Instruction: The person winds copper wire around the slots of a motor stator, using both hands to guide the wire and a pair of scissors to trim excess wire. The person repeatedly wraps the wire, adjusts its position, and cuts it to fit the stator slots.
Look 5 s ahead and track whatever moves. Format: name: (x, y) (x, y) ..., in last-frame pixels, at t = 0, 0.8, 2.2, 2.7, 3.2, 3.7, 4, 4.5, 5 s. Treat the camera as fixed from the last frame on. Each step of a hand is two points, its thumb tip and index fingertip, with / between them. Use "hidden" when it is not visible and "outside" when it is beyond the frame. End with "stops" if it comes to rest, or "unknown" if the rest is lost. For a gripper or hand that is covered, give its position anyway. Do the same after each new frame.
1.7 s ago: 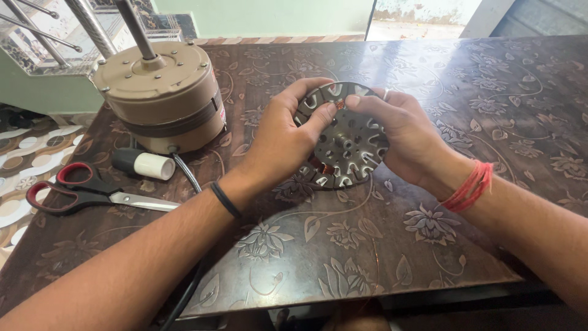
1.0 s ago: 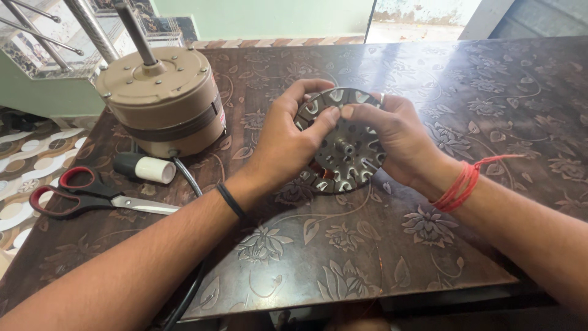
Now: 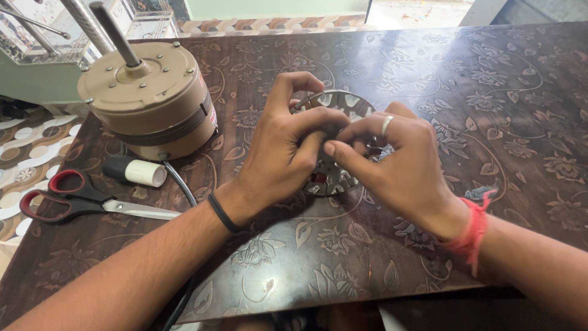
round metal motor stator: (338, 143) (332, 144) (331, 142) (337, 145) (335, 142) (328, 143) (325, 144) (332, 142) (327, 143)
thin copper wire: (341, 118) (350, 119) (344, 132) (337, 151) (331, 113) (334, 114) (328, 134) (338, 109) (332, 109)
left hand: (318, 131)/(340, 124) (316, 132)/(330, 135) (318, 114)/(313, 96) (330, 122)/(325, 122) (324, 114)/(318, 122) (327, 111)/(302, 110) (326, 116)/(309, 116) (325, 115)/(319, 87) (317, 111)/(302, 92)
right hand: (334, 146)/(343, 141) (365, 104)/(362, 127) (365, 159)/(356, 179) (356, 217)/(342, 226) (371, 187)/(369, 182) (349, 155)/(364, 144) (331, 167)/(344, 161) (358, 112)/(350, 87) (350, 115)/(347, 98)

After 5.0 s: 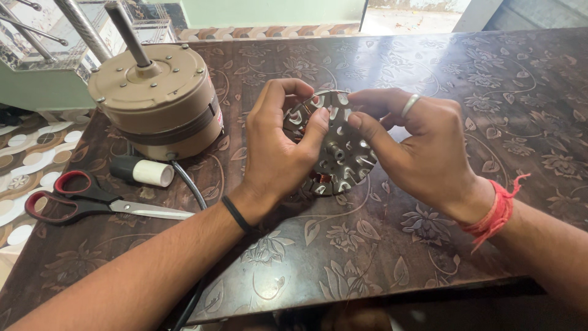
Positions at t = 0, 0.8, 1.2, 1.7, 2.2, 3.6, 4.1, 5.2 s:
thin copper wire: (336, 110) (339, 113) (342, 113) (346, 113) (349, 113) (335, 111) hidden hidden
left hand: (321, 112)/(307, 94) (324, 115)/(315, 107) (323, 116)/(316, 103) (321, 113)/(323, 100) (329, 111)/(325, 109) (323, 113)/(322, 121) (327, 116)/(313, 122) (329, 118)/(316, 83)
right hand: (354, 115)/(351, 100) (353, 116)/(350, 102) (360, 120)/(354, 111) (364, 110)/(358, 105) (363, 116)/(358, 118) (346, 92)/(334, 92) (342, 113)/(331, 110) (340, 120)/(331, 111)

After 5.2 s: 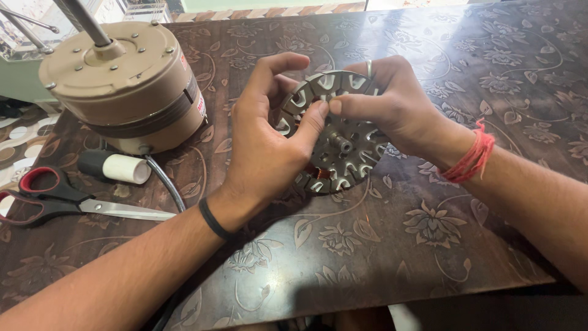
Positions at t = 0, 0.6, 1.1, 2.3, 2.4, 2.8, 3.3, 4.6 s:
left hand: (322, 105)/(305, 63) (322, 103)/(320, 76) (321, 101)/(319, 75) (326, 92)/(328, 71) (328, 91)/(327, 68) (324, 91)/(325, 73) (325, 93)/(325, 59) (323, 92)/(325, 63)
right hand: (335, 107)/(326, 97) (348, 92)/(325, 92) (340, 94)/(323, 95) (345, 95)/(334, 100) (345, 94)/(332, 95) (342, 92)/(333, 93) stops

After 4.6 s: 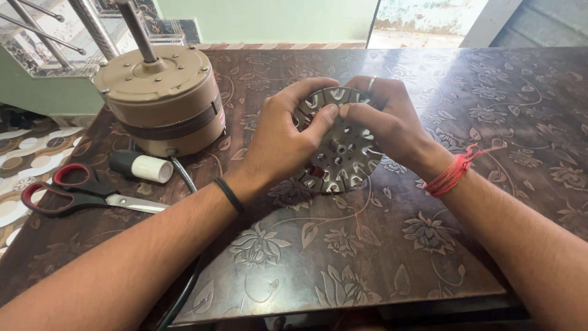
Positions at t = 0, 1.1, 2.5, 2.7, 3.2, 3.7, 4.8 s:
red and black scissors: (96, 197) (96, 197) (96, 197) (96, 197) (72, 204) (123, 14) (487, 29)
left hand: (333, 109)/(335, 85) (89, 75)/(75, 61) (88, 245)/(104, 180) (102, 252)/(105, 167) (60, 239)/(49, 180) (193, 105)/(165, 20) (331, 100)/(333, 85)
right hand: (348, 109)/(341, 111) (340, 93)/(337, 113) (339, 97)/(336, 116) (338, 95)/(334, 113) (337, 91)/(333, 102) (348, 78)/(366, 59) (452, 30)/(406, 51)

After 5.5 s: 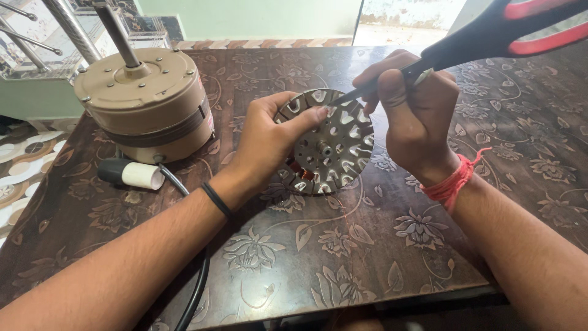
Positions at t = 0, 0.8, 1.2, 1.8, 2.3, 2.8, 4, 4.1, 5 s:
round metal motor stator: (324, 143) (319, 143) (321, 143) (321, 146) (334, 147) stops
red and black scissors: (446, 53) (382, 150) (416, 93) (412, 132) (427, 38) (408, 25) (400, 21) (392, 18) (377, 66)
left hand: (322, 111)/(322, 118) (315, 111)/(315, 116) (318, 113)/(321, 119) (324, 114)/(324, 120) (333, 127)/(332, 118) (334, 127)/(332, 120) (331, 119)/(333, 124) stops
right hand: (388, 69)/(362, 85) (320, 124)/(327, 119) (341, 101)/(340, 97) (338, 112)/(339, 114) (374, 67)/(363, 81) (363, 61)/(357, 74) (354, 67)/(354, 75) (354, 70)/(354, 79) (383, 100)/(380, 109)

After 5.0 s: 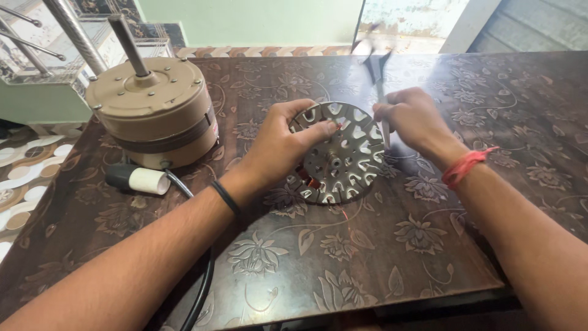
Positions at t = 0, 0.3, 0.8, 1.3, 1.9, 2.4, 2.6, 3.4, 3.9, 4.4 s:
red and black scissors: (378, 74) (355, 100) (347, 89) stops
thin copper wire: (338, 126) (338, 126) (343, 125) (348, 125) (343, 112) (341, 110) (340, 113) (344, 116) (342, 120) (340, 120)
left hand: (333, 125)/(334, 127) (329, 125)/(332, 119) (336, 123)/(339, 90) (322, 132)/(340, 138) (329, 122)/(320, 95) (329, 119)/(335, 95) (330, 120)/(333, 98) (321, 115)/(334, 116) (325, 119)/(333, 129) (325, 117)/(332, 124)
right hand: (383, 107)/(381, 115) (383, 128)/(378, 128) (352, 133)/(338, 140) (374, 105)/(371, 106) (354, 90)/(358, 100) (347, 95)/(352, 94) (346, 101)/(352, 103) (355, 101)/(360, 106) (351, 119)/(352, 125) (350, 144)/(354, 145)

